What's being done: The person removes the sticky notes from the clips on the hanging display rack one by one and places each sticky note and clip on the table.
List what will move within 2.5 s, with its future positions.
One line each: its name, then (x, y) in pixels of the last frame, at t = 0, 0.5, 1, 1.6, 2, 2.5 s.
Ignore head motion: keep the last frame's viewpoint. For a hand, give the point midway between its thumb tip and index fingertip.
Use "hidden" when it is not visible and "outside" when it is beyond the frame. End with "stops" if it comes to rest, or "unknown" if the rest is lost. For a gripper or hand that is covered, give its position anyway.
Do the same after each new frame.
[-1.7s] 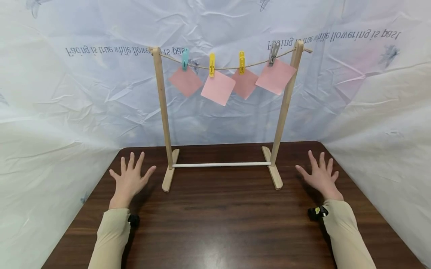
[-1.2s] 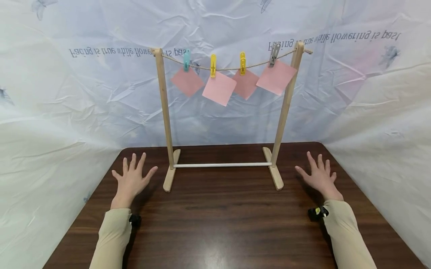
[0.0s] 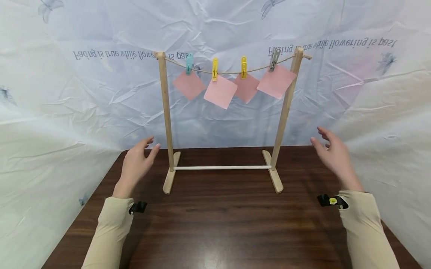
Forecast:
left hand: (155, 142) (160, 133) (191, 120) (219, 113) (233, 109) (248, 106)
right hand: (319, 131) (318, 118) (318, 99) (335, 66) (323, 42) (302, 25)

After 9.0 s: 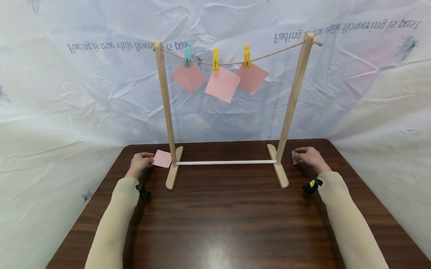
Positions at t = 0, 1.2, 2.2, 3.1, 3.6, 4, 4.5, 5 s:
gray clothespin: (295, 157) (286, 159) stops
left hand: (152, 158) (156, 160) (156, 160) (152, 151) (152, 134) (162, 123) (189, 104) (227, 100)
right hand: (298, 154) (288, 156) (288, 157) (300, 144) (308, 123) (316, 105) (317, 81) (300, 55)

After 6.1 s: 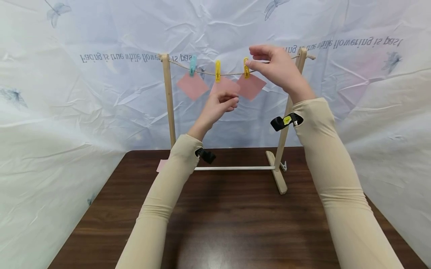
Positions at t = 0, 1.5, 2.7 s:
left hand: (240, 96) (240, 87) (246, 95)

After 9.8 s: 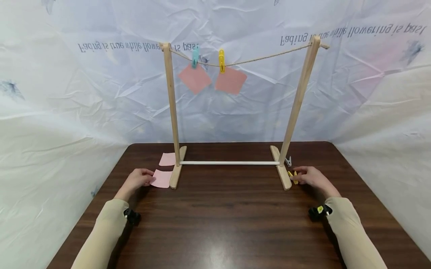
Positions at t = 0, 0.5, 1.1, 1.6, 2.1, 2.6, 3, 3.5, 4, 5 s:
left hand: (154, 178) (154, 179) (156, 181) (154, 180) (155, 181) (155, 182) (154, 181) (152, 172) (148, 156) (190, 133)
right hand: (296, 175) (297, 173) (297, 174) (297, 174) (297, 174) (298, 174) (297, 174) (302, 170) (310, 153) (284, 120)

